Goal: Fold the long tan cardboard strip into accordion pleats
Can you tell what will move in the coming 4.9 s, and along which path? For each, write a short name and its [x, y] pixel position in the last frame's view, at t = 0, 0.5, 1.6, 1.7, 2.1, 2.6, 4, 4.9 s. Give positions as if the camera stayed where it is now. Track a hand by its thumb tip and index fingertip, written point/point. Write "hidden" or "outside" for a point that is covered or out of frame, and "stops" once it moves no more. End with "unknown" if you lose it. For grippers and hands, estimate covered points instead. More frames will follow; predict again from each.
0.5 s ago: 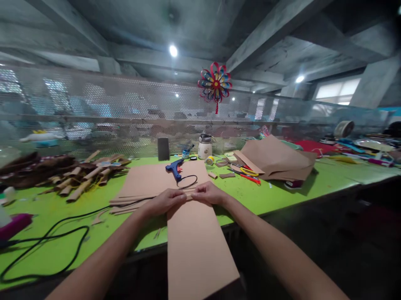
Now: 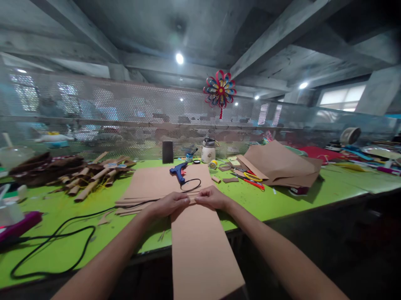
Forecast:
left hand: [192, 201]/[185, 209] [194, 205]/[192, 208] [195, 206]/[190, 211] [195, 206]/[191, 210] [194, 208]/[189, 212] [194, 209]/[191, 212] [196, 206]/[189, 214] [188, 199]/[176, 209]
right hand: [195, 199]/[200, 203] [194, 201]/[200, 205] [194, 203]/[195, 207] [194, 203]/[195, 207] [193, 205]/[196, 210] [193, 206]/[197, 208] [198, 193]/[196, 200] [196, 197]/[199, 201]

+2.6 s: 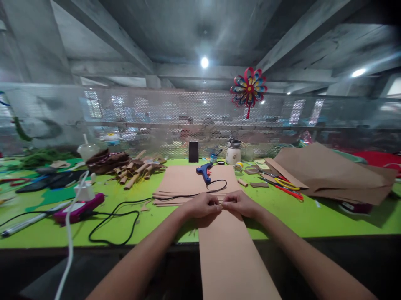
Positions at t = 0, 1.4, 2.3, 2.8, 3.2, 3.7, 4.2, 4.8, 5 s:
long tan cardboard strip: [229, 253] [230, 247] [228, 240] [225, 240] [224, 239] [223, 240] [222, 238] [227, 238] [226, 236]
left hand: [222, 208]/[218, 211] [225, 206]/[217, 212] [217, 198]/[205, 206] [215, 199]/[204, 208] [210, 199]/[201, 206] [207, 202]/[201, 208] [210, 197]/[208, 201] [213, 200]/[207, 204] [212, 196]/[205, 198]
right hand: [221, 205]/[224, 209] [226, 193]/[223, 199] [225, 197]/[227, 202] [227, 197]/[233, 204] [227, 196]/[234, 202] [230, 200]/[233, 207] [234, 197]/[244, 206] [235, 198]/[240, 207] [233, 194]/[240, 204]

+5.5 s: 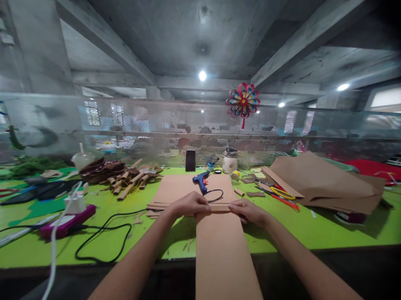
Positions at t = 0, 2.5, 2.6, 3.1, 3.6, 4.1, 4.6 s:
long tan cardboard strip: [224, 252] [206, 228] [227, 241] [235, 261] [237, 263] [235, 268] [233, 269]
right hand: [229, 207]/[239, 217] [236, 198]/[233, 202] [237, 197]/[236, 204] [222, 215]/[221, 220] [229, 218]/[229, 220] [225, 220]/[224, 220] [230, 219]/[230, 222]

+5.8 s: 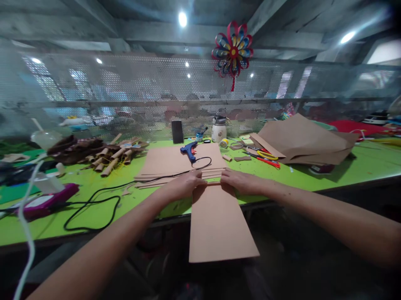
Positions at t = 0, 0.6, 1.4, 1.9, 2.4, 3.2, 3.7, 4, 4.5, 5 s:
long tan cardboard strip: [219, 218] [220, 218] [216, 220] [217, 220] [222, 220] [218, 212] [225, 210] [225, 206] [176, 221] [200, 208]
left hand: [200, 186]/[205, 188] [201, 188]/[206, 189] [211, 180]/[205, 186] [212, 181]/[208, 185] [211, 183]/[200, 187] [200, 179]/[194, 183] [202, 181]/[204, 182] [197, 180]/[202, 179] [201, 188]/[207, 193] unknown
right hand: [231, 185]/[225, 188] [226, 188]/[224, 188] [230, 184]/[221, 180] [211, 181]/[218, 187] [216, 179]/[223, 184] [222, 172]/[227, 178] unknown

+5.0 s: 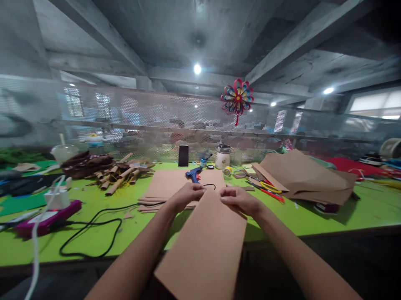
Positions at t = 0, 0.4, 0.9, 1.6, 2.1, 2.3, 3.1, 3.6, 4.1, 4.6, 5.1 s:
long tan cardboard strip: [207, 240] [224, 251] [219, 258] [219, 253] [219, 252] [220, 251] [220, 252] [223, 252] [225, 257] [225, 258] [225, 254]
right hand: [221, 202]/[218, 201] [215, 213]/[217, 213] [217, 215]/[218, 215] [214, 214]/[215, 214] [218, 214]/[218, 215] [221, 214]/[222, 216] [234, 218]/[229, 220] [232, 219]/[230, 219] [237, 217]/[228, 212] [222, 208]/[231, 217] [222, 210]/[227, 216]

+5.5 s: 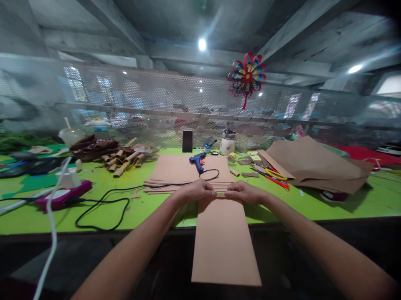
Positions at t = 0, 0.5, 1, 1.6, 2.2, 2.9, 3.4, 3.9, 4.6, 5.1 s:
long tan cardboard strip: [224, 233] [225, 230] [219, 228] [217, 228] [224, 228] [216, 228] [196, 188] [212, 223] [214, 229] [224, 229]
left hand: [219, 196]/[212, 200] [217, 191]/[207, 197] [211, 193]/[200, 197] [210, 188]/[201, 193] [209, 190]/[202, 194] [208, 189]/[209, 190] [209, 182]/[218, 197] unknown
right hand: [226, 195]/[235, 200] [231, 192]/[236, 198] [229, 194]/[234, 202] [230, 191]/[230, 198] [232, 183]/[225, 179] [215, 193]/[209, 188] [217, 184]/[216, 186] [221, 187]/[217, 187] [218, 196]/[218, 198] [222, 198]/[222, 199]

